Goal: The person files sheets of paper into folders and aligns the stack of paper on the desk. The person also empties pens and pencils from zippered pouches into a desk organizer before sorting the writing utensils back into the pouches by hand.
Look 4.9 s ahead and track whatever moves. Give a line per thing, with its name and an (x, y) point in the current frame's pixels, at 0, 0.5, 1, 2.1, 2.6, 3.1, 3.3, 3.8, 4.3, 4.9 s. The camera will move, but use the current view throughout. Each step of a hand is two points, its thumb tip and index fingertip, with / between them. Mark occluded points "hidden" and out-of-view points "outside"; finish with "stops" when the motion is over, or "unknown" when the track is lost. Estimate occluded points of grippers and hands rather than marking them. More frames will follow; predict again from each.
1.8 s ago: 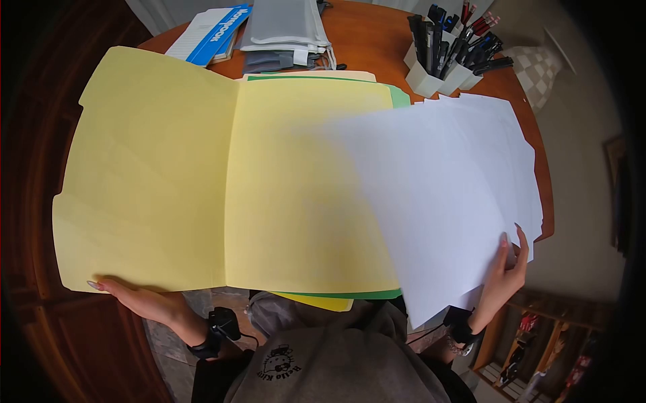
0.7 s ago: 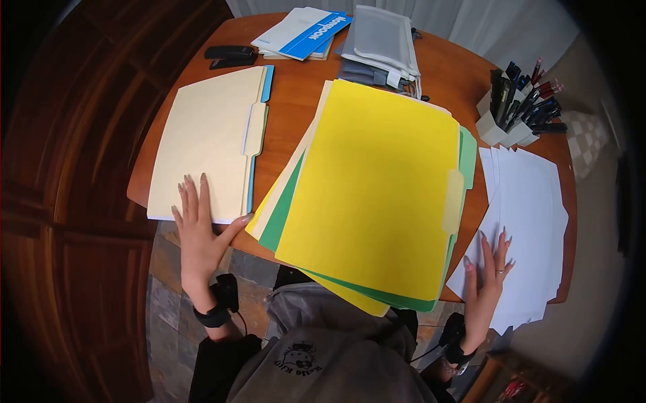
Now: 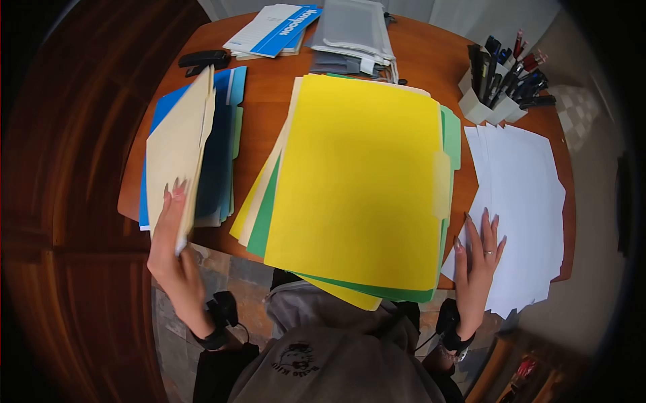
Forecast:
manila file folder: (182, 151) (386, 182) (393, 178) (288, 163) stops
white paper sheet: hidden hidden (410, 274) (501, 209) (516, 212) (516, 212) (516, 212) hidden hidden hidden
white paper sheet: hidden hidden hidden (374, 184) (374, 184) (378, 180) (398, 183) (506, 213) (513, 197) (513, 197)
white paper sheet: hidden hidden hidden hidden hidden hidden hidden (369, 184) (369, 184) (410, 190)
left hand: (180, 229)/(178, 195) (409, 307)/(427, 252) (387, 282)/(397, 241) (148, 254)/(142, 225) (149, 254)/(142, 221) (146, 255)/(136, 223) (147, 253)/(136, 227) (145, 252)/(134, 224) stops
right hand: (465, 245)/(469, 222) (465, 245)/(471, 220) (467, 245)/(472, 222) (538, 273)/(546, 271) (549, 273)/(567, 273) (417, 253)/(473, 214) (456, 251)/(480, 234) (538, 276)/(537, 277) (501, 261)/(539, 252) (472, 255)/(495, 239)

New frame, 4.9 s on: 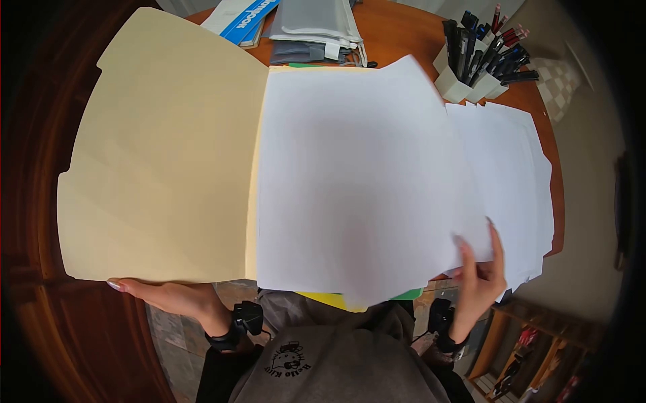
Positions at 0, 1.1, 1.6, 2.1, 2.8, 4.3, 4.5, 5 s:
manila file folder: (249, 171) (246, 170) (246, 170) (248, 170) (248, 170) (323, 174) stops
blue file folder: (150, 166) (150, 166) (150, 166) (150, 166) (150, 166) (150, 166) (152, 185) (321, 175)
white paper sheet: (389, 181) (499, 195) hidden hidden hidden hidden hidden hidden
white paper sheet: hidden (353, 180) (448, 194) (460, 201) (472, 189) (506, 195) stops
left hand: (118, 286)/(106, 259) (115, 291)/(103, 260) (116, 289)/(102, 260) (117, 287)/(104, 259) (117, 286)/(105, 257) (196, 243)/(156, 208) (174, 260)/(159, 227) (348, 269)/(374, 233)
right hand: (462, 244)/(484, 225) (387, 266)/(437, 207) (523, 251)/(523, 244) (535, 256)/(544, 252) (473, 286)/(464, 250) (485, 257)/(495, 229) (487, 256)/(493, 228) (464, 262)/(470, 236)

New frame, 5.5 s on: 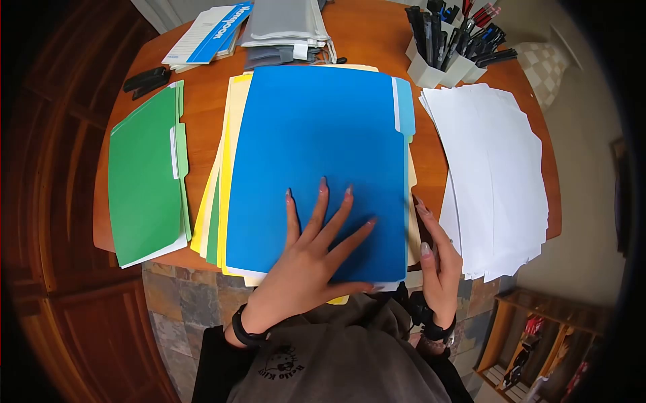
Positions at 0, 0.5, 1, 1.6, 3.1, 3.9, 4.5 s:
blue file folder: (319, 169) (229, 172) (236, 174) hidden (230, 174) (223, 176) (222, 177)
white paper sheet: hidden (319, 170) (401, 161) (489, 170) hidden hidden hidden
white paper sheet: hidden hidden hidden hidden (322, 174) (467, 168) (488, 174)
left hand: (368, 287)/(368, 222) (94, 282)/(93, 246) (98, 275)/(104, 249) unknown
right hand: (424, 243)/(422, 212) (375, 255)/(416, 199) (484, 235)/(483, 231) (497, 226)/(525, 216) (386, 246)/(428, 201) (513, 244)/(521, 233) (404, 238)/(433, 200)

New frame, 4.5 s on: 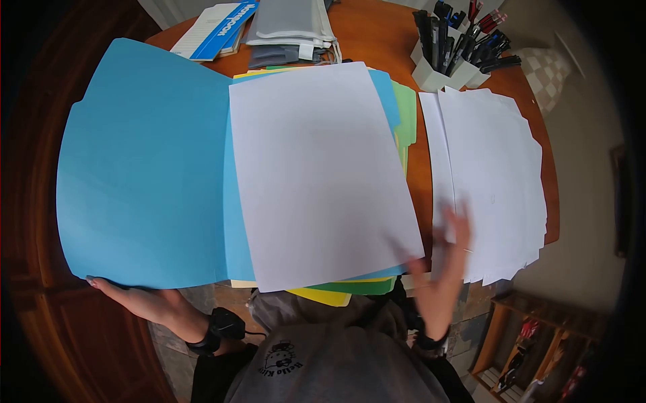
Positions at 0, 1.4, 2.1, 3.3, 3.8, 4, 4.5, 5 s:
blue file folder: (224, 178) (234, 176) (327, 288) stops
green folder with middle tab: hidden hidden (134, 183) (330, 170) (238, 173) (233, 183) (214, 174) (212, 176)
white paper sheet: hidden hidden hidden hidden (333, 170) (354, 185) (485, 190) (495, 185)
left hand: (94, 280)/(96, 252) (106, 297)/(96, 273) (190, 240)/(140, 201) (350, 278)/(343, 221) (114, 294)/(111, 257) (103, 284)/(103, 264) (106, 292)/(108, 263) (107, 292)/(105, 262)
right hand: (410, 244)/(440, 208) (524, 255)/(558, 261) (484, 230)/(500, 211) (444, 240)/(453, 216) (393, 240)/(434, 207) (436, 238)/(436, 237) (531, 249)/(532, 248) (367, 247)/(425, 199)

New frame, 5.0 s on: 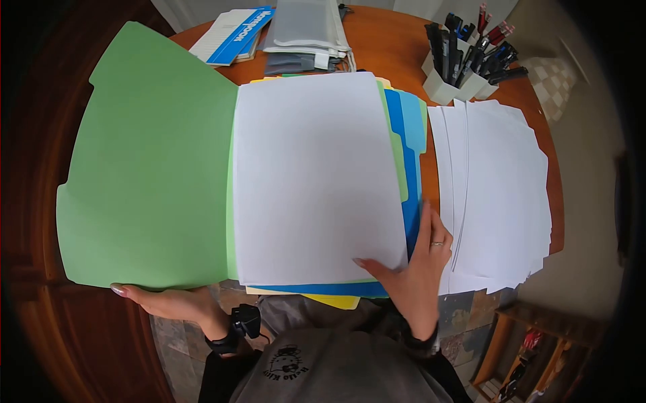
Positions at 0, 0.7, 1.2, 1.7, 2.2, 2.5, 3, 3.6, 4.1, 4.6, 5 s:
white paper sheet: (318, 179) (420, 173) (490, 192) (490, 192) hidden hidden hidden hidden hidden hidden hidden
white paper sheet: hidden (294, 181) (294, 181) (330, 175) (485, 178) (485, 192) (485, 192) (485, 192) hidden hidden hidden
white paper sheet: hidden hidden hidden hidden (318, 180) (318, 180) (327, 179) (370, 198) (491, 196) (491, 194) hidden
white paper sheet: hidden hidden hidden hidden hidden hidden hidden (280, 206) (280, 206) (328, 185) (445, 183)
right hand: (376, 252)/(433, 207) (499, 240)/(500, 246) (533, 248)/(545, 243) (402, 235)/(440, 199) (519, 251)/(524, 255) (511, 244)/(536, 237) (391, 245)/(424, 219) (482, 246)/(485, 224) (535, 260)/(536, 260) (382, 249)/(406, 215) (499, 243)/(505, 232)

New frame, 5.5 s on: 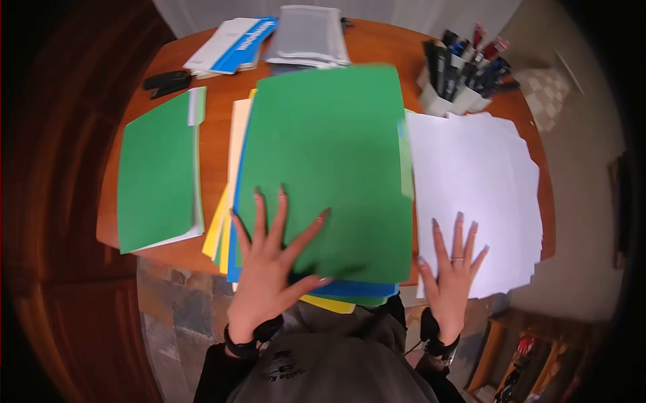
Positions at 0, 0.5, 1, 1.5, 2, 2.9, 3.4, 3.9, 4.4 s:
green folder with middle tab: (325, 173) (315, 182) (315, 182) (315, 182) (315, 182) hidden hidden hidden hidden
green folder with top tab: (159, 171) (159, 171) (137, 172) (336, 189) (252, 182) stops
white paper sheet: hidden hidden hidden hidden (351, 192) (438, 199) (490, 200) (495, 195) hidden
white paper sheet: hidden hidden hidden hidden hidden (319, 191) (319, 191) (351, 189) (439, 176)
left hand: (331, 276)/(321, 220) (188, 241)/(144, 209) (126, 284)/(115, 265) (329, 289)/(337, 283) (187, 253)/(178, 230) (130, 255)/(132, 237) (113, 273)/(125, 247) (96, 210)/(107, 185) (159, 127)/(177, 110)
right hand: (427, 260)/(442, 229) (447, 246)/(458, 219) (448, 247)/(461, 219) (447, 246)/(461, 220) (464, 248)/(471, 227) (506, 249)/(507, 246) (536, 254)/(548, 255) (406, 254)/(435, 228) (509, 249)/(513, 255)

